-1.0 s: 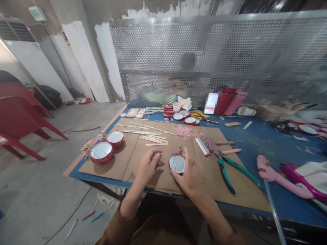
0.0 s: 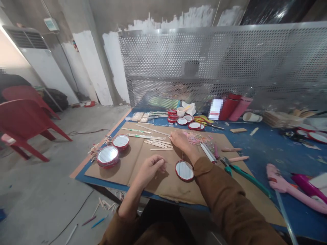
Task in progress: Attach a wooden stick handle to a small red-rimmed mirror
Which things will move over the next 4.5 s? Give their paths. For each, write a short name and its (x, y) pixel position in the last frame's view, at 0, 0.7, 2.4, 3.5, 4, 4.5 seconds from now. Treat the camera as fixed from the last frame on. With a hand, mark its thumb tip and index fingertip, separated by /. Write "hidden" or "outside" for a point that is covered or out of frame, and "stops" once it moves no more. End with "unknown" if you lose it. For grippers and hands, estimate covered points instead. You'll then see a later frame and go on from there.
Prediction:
short wooden stick: hidden (174, 173) (172, 165) (173, 169) stops
pink hot glue gun: (284, 184) (284, 184) hidden (194, 194) (194, 193) (227, 196)
left hand: (166, 159)/(165, 163) (176, 172)/(175, 176) (172, 168)/(169, 173) (172, 169)/(174, 174) stops
right hand: (172, 136)/(172, 137) (219, 179)/(214, 180) unknown

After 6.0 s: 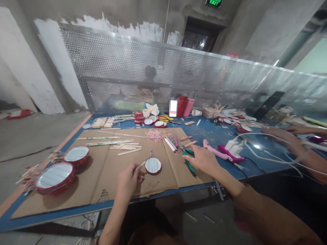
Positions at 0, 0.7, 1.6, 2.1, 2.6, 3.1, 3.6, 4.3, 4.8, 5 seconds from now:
small red-rimmed round mirror: (153, 165) (153, 165) (153, 165) (152, 165) (154, 175) (155, 181) (153, 183) stops
right hand: (185, 154)/(190, 148) (188, 143)/(188, 147) (194, 149)/(196, 152) (150, 168)/(157, 155) (153, 179)/(157, 157) (154, 186)/(156, 163) (154, 188)/(151, 165) (153, 188)/(150, 167) stops

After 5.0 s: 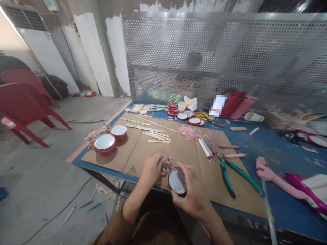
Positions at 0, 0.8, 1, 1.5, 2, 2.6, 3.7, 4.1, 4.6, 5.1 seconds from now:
small red-rimmed round mirror: (177, 182) (177, 181) (177, 181) (177, 181) (177, 181) (177, 181) (179, 179) (161, 139) (133, 129) (136, 127)
short wooden stick: (168, 158) (168, 157) (168, 157) (168, 158) (168, 158) (168, 158) (169, 156) (150, 121) (124, 119) hidden
left hand: (165, 158)/(166, 164) (165, 158)/(166, 163) (166, 158)/(166, 163) (166, 158)/(166, 164) (166, 158)/(166, 164) (166, 158)/(166, 164) (165, 155)/(160, 154) (165, 163)/(167, 166) (168, 170)/(167, 172) (170, 171)/(168, 172)
right hand: (176, 186)/(177, 163) (176, 186)/(175, 164) (176, 186)/(175, 164) (176, 185)/(175, 165) (176, 185)/(175, 165) (176, 186)/(175, 165) (177, 184)/(179, 163) (158, 146)/(161, 126) (132, 136)/(131, 120) (136, 131)/(137, 120)

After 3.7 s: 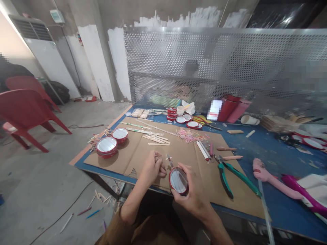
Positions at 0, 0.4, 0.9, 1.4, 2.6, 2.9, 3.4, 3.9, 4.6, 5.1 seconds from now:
small red-rimmed round mirror: (178, 180) (161, 141) (135, 132) (137, 131) (127, 127) stops
short wooden stick: (169, 159) (151, 125) (125, 123) hidden hidden hidden hidden hidden hidden hidden
left hand: (164, 157)/(160, 157) (165, 165)/(167, 169) (168, 172)/(167, 174) (170, 174)/(168, 175) (168, 174)/(167, 176) (167, 173)/(167, 175) (164, 165)/(167, 168) (158, 141)/(160, 150) (163, 149)/(163, 155) (163, 149)/(163, 156)
right hand: (176, 186)/(178, 164) (158, 148)/(160, 129) (133, 140)/(132, 124) (137, 135)/(138, 124) (126, 134)/(121, 120) (133, 131)/(130, 118) (166, 145)/(162, 141) (164, 142)/(162, 143) (197, 142)/(198, 141) (201, 144)/(207, 143)

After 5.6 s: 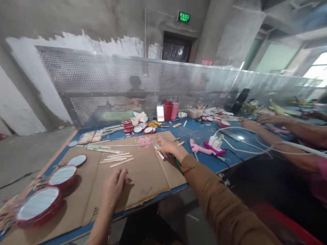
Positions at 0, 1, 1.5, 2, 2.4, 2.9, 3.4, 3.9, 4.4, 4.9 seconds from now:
left hand: (125, 169)/(127, 175) (127, 171)/(125, 168) (123, 172)/(125, 173) (126, 170)/(126, 174) (125, 169)/(127, 176) (122, 169)/(125, 175) (123, 168)/(125, 176) (119, 166)/(122, 173) (124, 169)/(123, 174) (125, 171)/(124, 177)
right hand: (158, 147)/(161, 145) (144, 146)/(143, 146) (124, 171)/(123, 170) (159, 141)/(156, 140) (160, 136)/(158, 136) (121, 174)/(118, 175) (127, 169)/(125, 173) (126, 169)/(127, 173) (125, 170)/(125, 173) (124, 172)/(126, 176)

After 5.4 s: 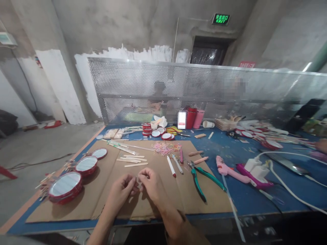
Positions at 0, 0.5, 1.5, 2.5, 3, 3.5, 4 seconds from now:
small thin rubber band: (137, 178) (135, 179) (135, 180) (143, 174) (141, 177) (140, 174) (140, 174)
right hand: (139, 176)/(138, 179) (140, 179)/(136, 182) (135, 177)/(136, 182) (145, 171)/(146, 173) (144, 172)/(145, 174) stops

